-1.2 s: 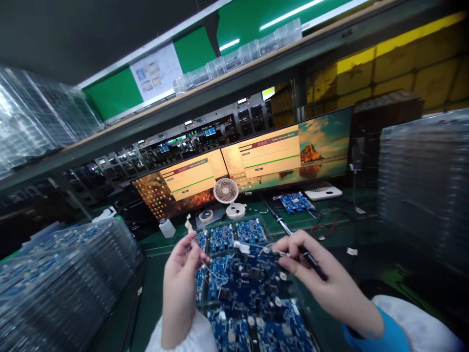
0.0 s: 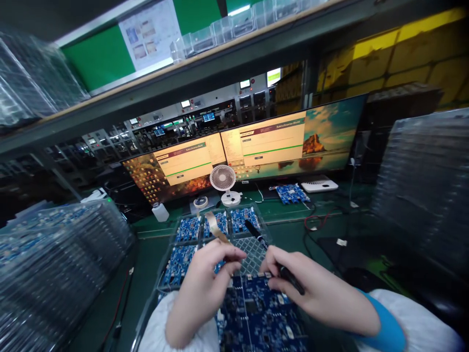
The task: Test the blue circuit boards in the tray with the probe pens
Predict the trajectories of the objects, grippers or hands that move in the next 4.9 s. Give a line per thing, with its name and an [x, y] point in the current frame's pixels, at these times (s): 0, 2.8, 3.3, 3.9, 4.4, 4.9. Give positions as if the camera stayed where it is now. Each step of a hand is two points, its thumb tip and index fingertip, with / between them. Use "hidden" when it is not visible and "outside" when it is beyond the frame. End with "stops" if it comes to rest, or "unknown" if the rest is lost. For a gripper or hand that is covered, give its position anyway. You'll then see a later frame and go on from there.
blue circuit board: [258, 311] [262, 253] stops
black marker pen: [273, 256] hidden [459, 228] [327, 222] [280, 232] [271, 237]
red and yellow test probe leads: hidden [369, 313] [367, 275] [295, 252] [256, 237] [226, 213]
left hand: [233, 260]/[243, 259] outside/[354, 340] [292, 267]/[279, 254] [267, 259]/[261, 267] [242, 242]/[240, 248] [216, 222]/[219, 222]

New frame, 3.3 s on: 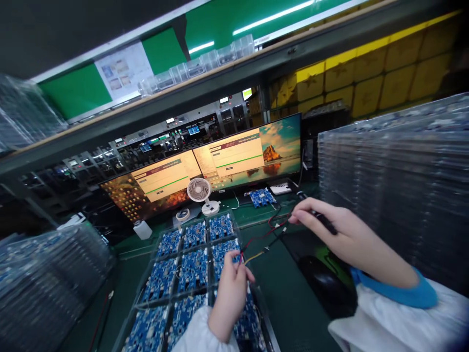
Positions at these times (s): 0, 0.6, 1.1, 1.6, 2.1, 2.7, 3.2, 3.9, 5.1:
black marker pen: [317, 213] [273, 220] [244, 234] [241, 239] [250, 237] [248, 235] [248, 222] [255, 218] [244, 244]
red and yellow test probe leads: [256, 252] [235, 247] [217, 241] [200, 223] [206, 222] [205, 223] [205, 222] [209, 222] [213, 215]
left hand: [245, 262]/[239, 253] [225, 258]/[223, 266] [208, 246]/[209, 252] [195, 233]/[198, 231] [203, 232]/[204, 230] [203, 232]/[206, 231] [203, 234]/[206, 229] [203, 229]/[208, 230] [211, 220]/[212, 219]
right hand: [296, 213]/[294, 221] [274, 232]/[272, 231] [246, 247]/[245, 248] [248, 257]/[238, 255] [257, 249]/[248, 249] [247, 243]/[248, 246] [239, 235]/[245, 233] [244, 232]/[248, 229] [247, 262]/[237, 251]

